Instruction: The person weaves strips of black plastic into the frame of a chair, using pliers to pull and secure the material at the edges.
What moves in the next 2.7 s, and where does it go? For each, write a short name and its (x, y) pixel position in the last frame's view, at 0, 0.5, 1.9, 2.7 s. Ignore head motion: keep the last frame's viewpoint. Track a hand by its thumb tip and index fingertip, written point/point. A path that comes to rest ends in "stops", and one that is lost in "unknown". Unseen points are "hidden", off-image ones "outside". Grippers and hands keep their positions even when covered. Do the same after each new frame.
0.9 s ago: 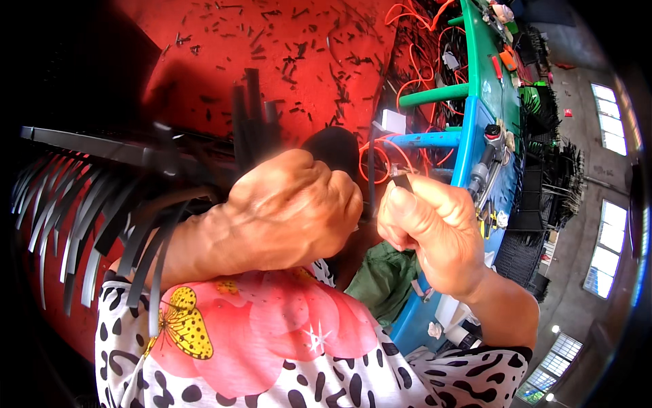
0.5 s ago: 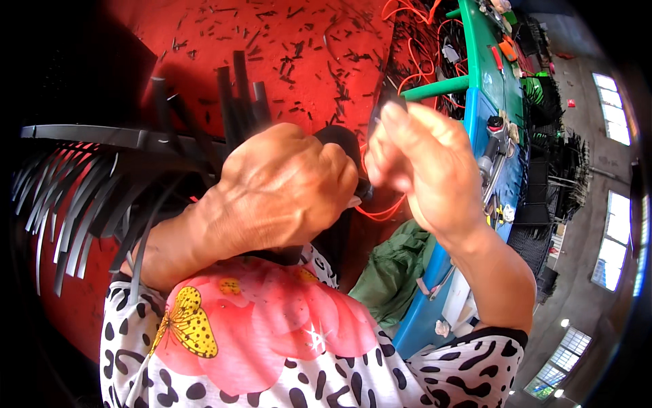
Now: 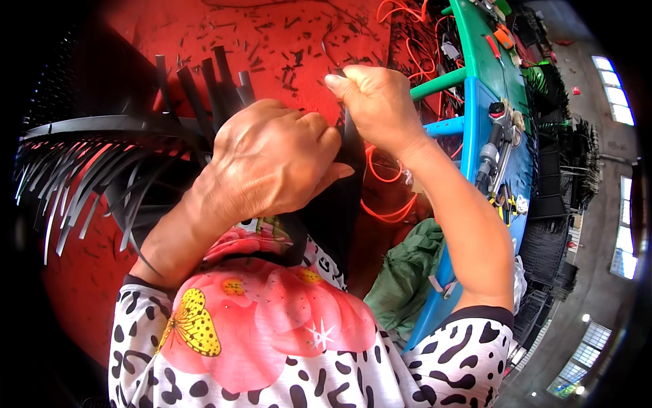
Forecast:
black plastic strip: (347, 120) hidden (355, 101) (345, 101)
left hand: (327, 169)/(317, 141) (338, 155)/(306, 134) (310, 166)/(317, 125) (324, 110)/(357, 88)
right hand: (328, 74)/(347, 93) (317, 75)/(329, 87) (330, 114)/(324, 119) (338, 74)/(339, 85)

